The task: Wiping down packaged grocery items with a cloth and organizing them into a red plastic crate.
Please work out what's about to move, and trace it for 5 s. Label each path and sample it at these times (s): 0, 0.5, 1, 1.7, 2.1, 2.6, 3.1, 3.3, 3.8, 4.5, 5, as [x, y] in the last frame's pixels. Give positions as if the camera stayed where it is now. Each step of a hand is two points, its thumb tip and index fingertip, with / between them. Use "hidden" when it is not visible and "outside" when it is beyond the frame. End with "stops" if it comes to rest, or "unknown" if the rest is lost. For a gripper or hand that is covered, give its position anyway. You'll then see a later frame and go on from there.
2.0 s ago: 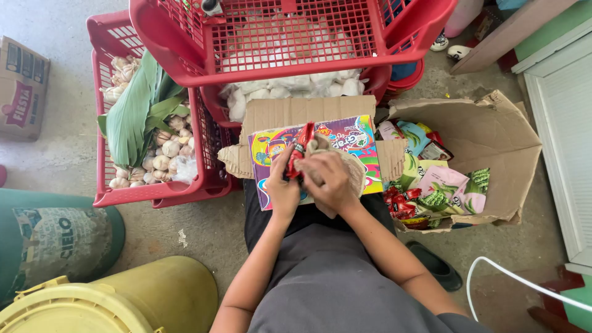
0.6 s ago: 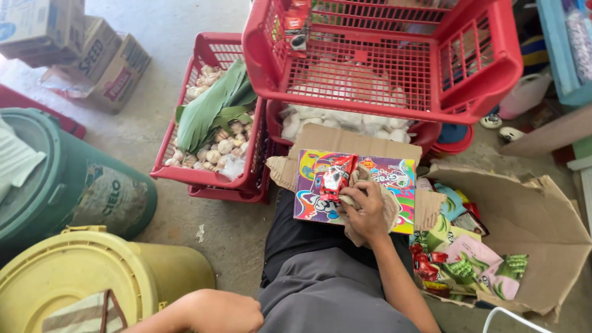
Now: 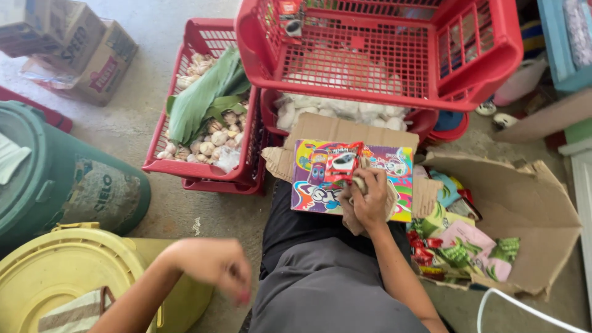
red coffee sachet: [342, 164] [357, 168] [354, 149] [334, 143] [332, 145] [351, 146] [351, 146] [352, 148] [352, 146] [357, 161] [342, 153]
beige wiping cloth: [368, 202] [367, 204] [375, 195] [374, 186] [373, 187] [372, 196] stops
left hand: [242, 292]/[244, 295] [349, 177]/[349, 164] [355, 166]/[344, 142] [316, 149]/[324, 130] [319, 147]/[324, 130] [336, 154]/[336, 133] [340, 157]/[340, 143] [349, 166]/[342, 146] [347, 171]/[343, 145] [354, 174]/[352, 149] [350, 163]/[341, 141]
right hand: [352, 186]/[355, 174] [345, 192]/[360, 187] [381, 140]/[387, 130] [347, 158]/[343, 140] [343, 162]/[340, 144] [350, 164]/[352, 160] [359, 158]/[366, 151] [365, 155]/[367, 141] [359, 158]/[359, 149] [381, 149]/[389, 139] [366, 160]/[372, 149]

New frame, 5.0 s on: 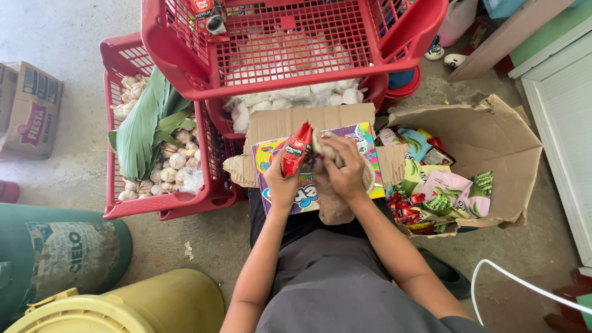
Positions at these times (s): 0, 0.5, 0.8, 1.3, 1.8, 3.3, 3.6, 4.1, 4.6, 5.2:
red coffee sachet: [296, 151] [298, 155] [307, 156] [311, 156] [299, 152] [300, 139] [304, 143] [303, 152] [295, 156] [297, 158]
left hand: [307, 159]/[291, 140] [303, 162]/[295, 145] [310, 160]/[303, 146] [313, 161]/[309, 149] [302, 159]/[293, 144] [276, 160]/[294, 161] [277, 156]/[296, 152] [294, 171]/[287, 143] [309, 159]/[297, 141] [309, 162]/[298, 147]
right hand: [321, 151]/[323, 139] [308, 165]/[304, 156] [317, 148]/[319, 140] [324, 145]/[326, 139] [302, 172]/[299, 165] [309, 162]/[309, 151] [328, 141]/[333, 130] [317, 155]/[321, 139] [306, 169]/[310, 154] [311, 165]/[308, 155]

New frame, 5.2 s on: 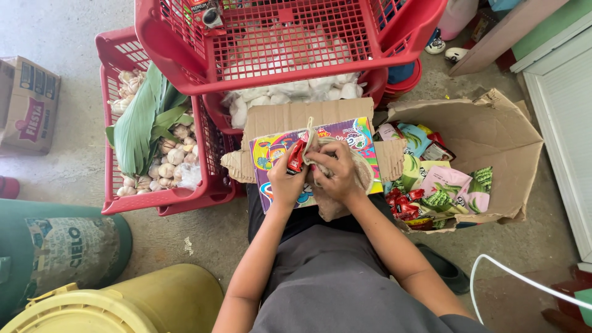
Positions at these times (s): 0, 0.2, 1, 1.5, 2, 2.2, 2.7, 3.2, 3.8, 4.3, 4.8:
red coffee sachet: [297, 155] [299, 155] [297, 158] [297, 162] [305, 166] [293, 161] [273, 156] [270, 153] [269, 152] [280, 146] [281, 148]
beige wiping cloth: [343, 177] [342, 177] [345, 178] [343, 178] [342, 179] [340, 176] [335, 177] [332, 175] [337, 176] [328, 177] [333, 178]
left hand: [309, 160]/[298, 144] [314, 160]/[303, 141] [286, 156]/[283, 138] [285, 154]/[283, 140] [296, 155]/[297, 142] [282, 151]/[283, 138] [255, 151]/[256, 142] [254, 150]/[254, 142] [252, 149]/[250, 141] [285, 152]/[269, 142] [274, 150]/[264, 139]
right hand: [311, 163]/[308, 153] [316, 157]/[314, 145] [311, 169]/[310, 156] [312, 168]/[308, 155] [318, 164]/[315, 144] [310, 176]/[303, 161] [302, 186]/[292, 181] [314, 174]/[303, 163] [296, 186]/[294, 183] [314, 165]/[315, 150] [315, 149]/[312, 139]

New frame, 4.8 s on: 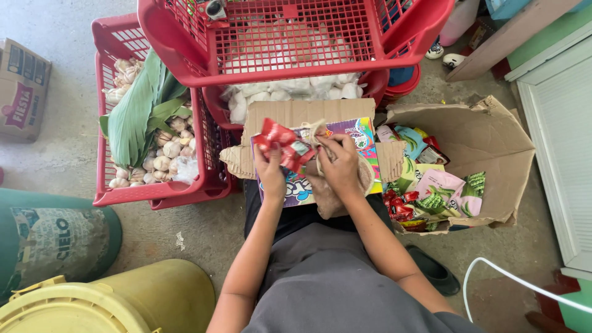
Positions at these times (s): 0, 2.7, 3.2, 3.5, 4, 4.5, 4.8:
red coffee sachet: [284, 146] [322, 138] [318, 137] [318, 135] [292, 120] [321, 147] [322, 158]
beige wiping cloth: [338, 178] [350, 192] stops
left hand: [277, 148]/[267, 137] [310, 157]/[319, 115] [308, 154]/[315, 114] [306, 153]/[314, 112] [287, 126]/[279, 102] [291, 140]/[296, 114] [305, 143]/[305, 148]

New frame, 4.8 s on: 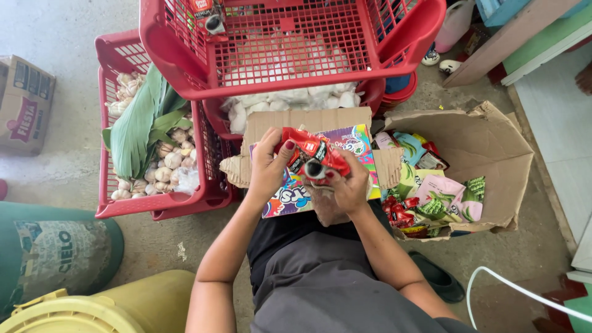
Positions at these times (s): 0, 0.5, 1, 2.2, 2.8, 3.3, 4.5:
red coffee sachet: [313, 155] [304, 166] [307, 171] [297, 185] [303, 178] [311, 169] [313, 182]
left hand: [295, 141]/[296, 146] [284, 131]/[285, 150] [280, 142]/[283, 157] [274, 156]/[282, 167] [278, 149]/[278, 161] [317, 192]/[302, 146] [292, 200]/[303, 196]
right hand: [322, 172]/[327, 155] [323, 180]/[325, 202] [329, 181]/[320, 197] [309, 199]/[311, 183] [329, 180]/[329, 182] [315, 191]/[323, 160] [334, 194]/[329, 179]

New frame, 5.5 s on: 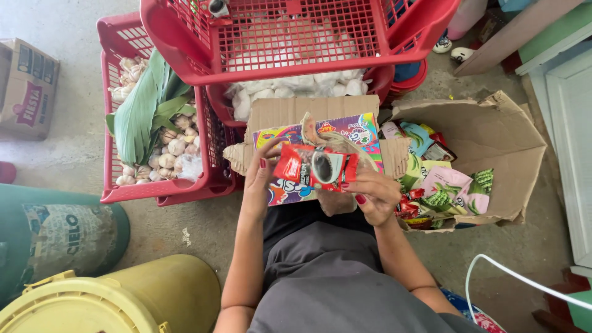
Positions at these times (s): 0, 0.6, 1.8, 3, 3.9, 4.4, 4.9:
red coffee sachet: [315, 168] [322, 182] [314, 163] outside [211, 1] [217, 12] [220, 14]
left hand: [265, 158]/[279, 139] [299, 178]/[297, 175] [287, 162]/[286, 161] [246, 147]/[247, 134] [242, 171]/[249, 164] [241, 174]/[245, 166] [238, 173]/[241, 166]
right hand: [356, 198]/[343, 187] [345, 179]/[347, 175] [340, 167]/[341, 187] [266, 13]/outside [221, 16]/[223, 1] [222, 18]/outside [225, 20]/outside

